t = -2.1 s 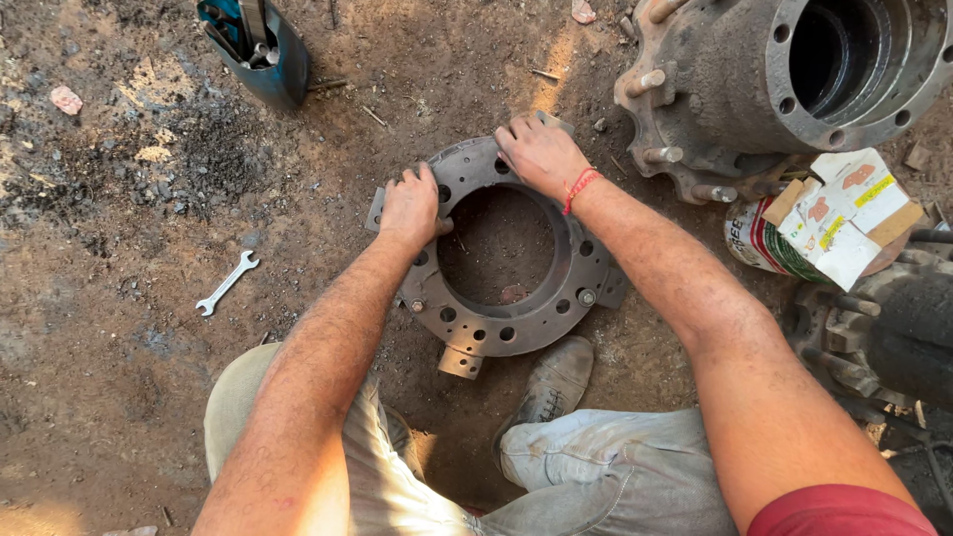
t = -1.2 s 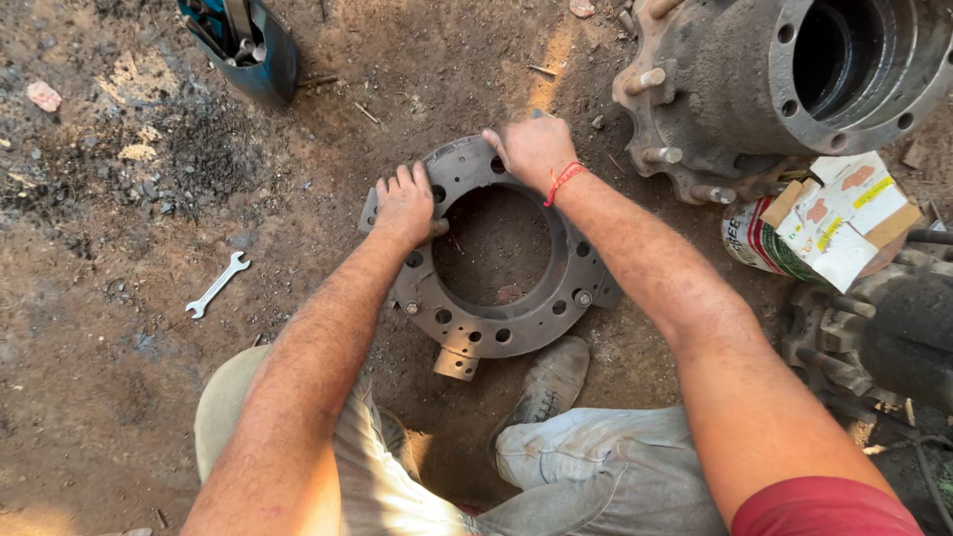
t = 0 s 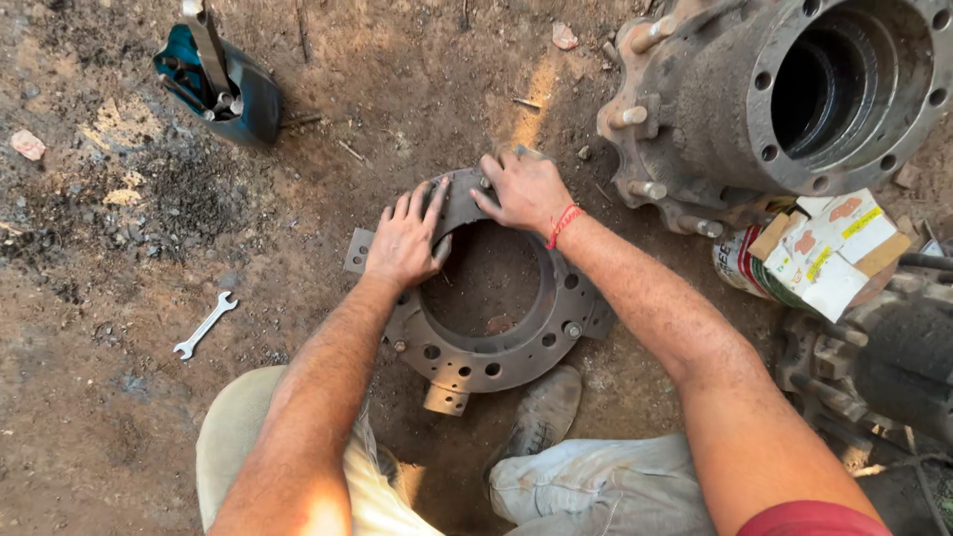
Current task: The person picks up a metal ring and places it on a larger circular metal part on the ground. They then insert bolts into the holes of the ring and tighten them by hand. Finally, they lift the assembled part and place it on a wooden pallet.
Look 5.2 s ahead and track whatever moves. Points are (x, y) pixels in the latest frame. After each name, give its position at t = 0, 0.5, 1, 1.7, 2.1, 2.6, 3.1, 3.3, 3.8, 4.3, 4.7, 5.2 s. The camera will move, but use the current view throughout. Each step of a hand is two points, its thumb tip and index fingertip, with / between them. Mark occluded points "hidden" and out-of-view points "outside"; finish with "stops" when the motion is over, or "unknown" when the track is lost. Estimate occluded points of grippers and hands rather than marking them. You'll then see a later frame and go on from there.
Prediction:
left hand: (449, 241)/(442, 177) (445, 247)/(442, 180) (448, 249)/(442, 180) (450, 244)/(443, 179) (450, 242)/(443, 179) (449, 241)/(443, 177) (448, 244)/(442, 178) (447, 245)/(442, 176) (415, 214)/(389, 167) (377, 221)/(354, 222) stops
right hand: (478, 192)/(497, 174) (474, 185)/(493, 178) (477, 193)/(490, 173) (477, 187)/(495, 175) (474, 181)/(491, 171) (476, 183)/(492, 171) (478, 187)/(495, 175) (482, 178)/(500, 170) (592, 270)/(607, 266) (600, 288)/(596, 301) stops

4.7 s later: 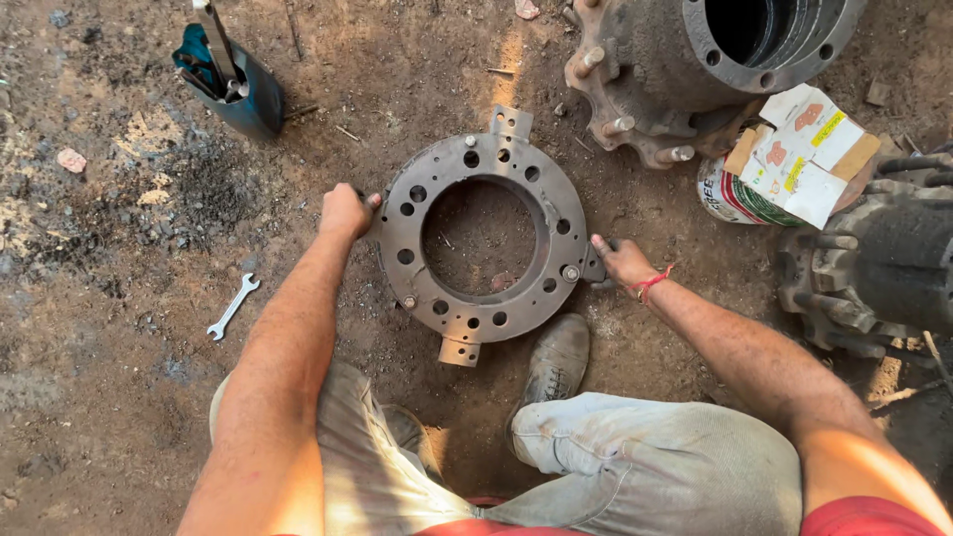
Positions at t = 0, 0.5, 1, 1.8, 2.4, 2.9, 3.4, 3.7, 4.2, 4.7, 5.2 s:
metal ring assembly with holes and tabs: (481, 238) (480, 241) (479, 234) (485, 248) (474, 356) outside outside outside outside outside outside
left hand: (381, 200)/(358, 202) (379, 203)/(360, 207) (375, 195)/(350, 203) (378, 217)/(356, 236) (304, 366)/(294, 392) outside (165, 486)/(111, 525) (722, 330)/(592, 340) outside outside outside
right hand: (596, 235)/(594, 255) (595, 239)/(592, 256) (588, 226)/(588, 247) (602, 246)/(597, 258) (635, 330)/(635, 347) (835, 520)/outside outside unknown

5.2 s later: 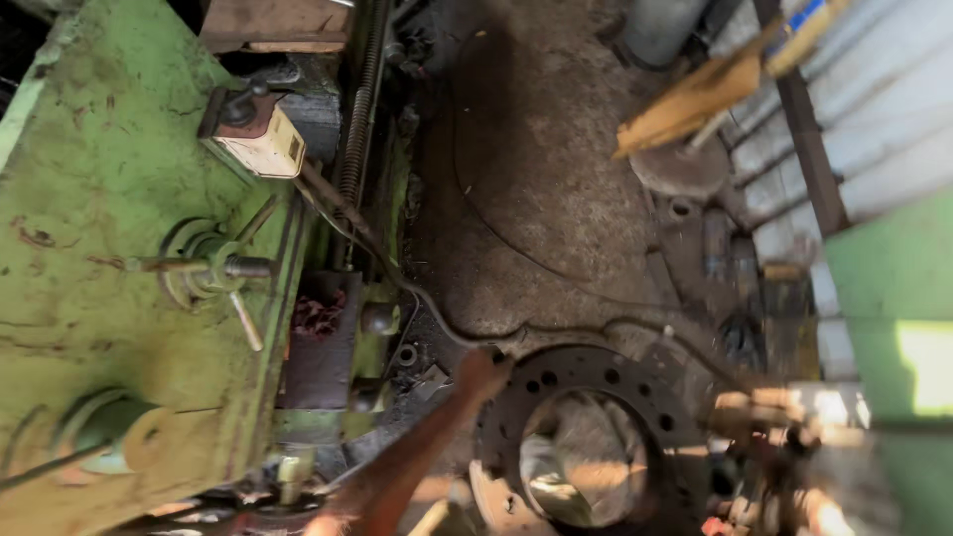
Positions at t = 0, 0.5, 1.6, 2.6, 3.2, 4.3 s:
metal ring assembly with holes and tabs: (584, 453) (576, 254) outside outside outside outside
left hand: (515, 356)/(501, 362) (474, 219)/(462, 234) (290, 74)/(280, 80) (222, 65)/(239, 75) (215, 50)/(230, 62) outside
right hand: (715, 455)/(703, 462) (685, 207)/(686, 222) outside outside outside outside

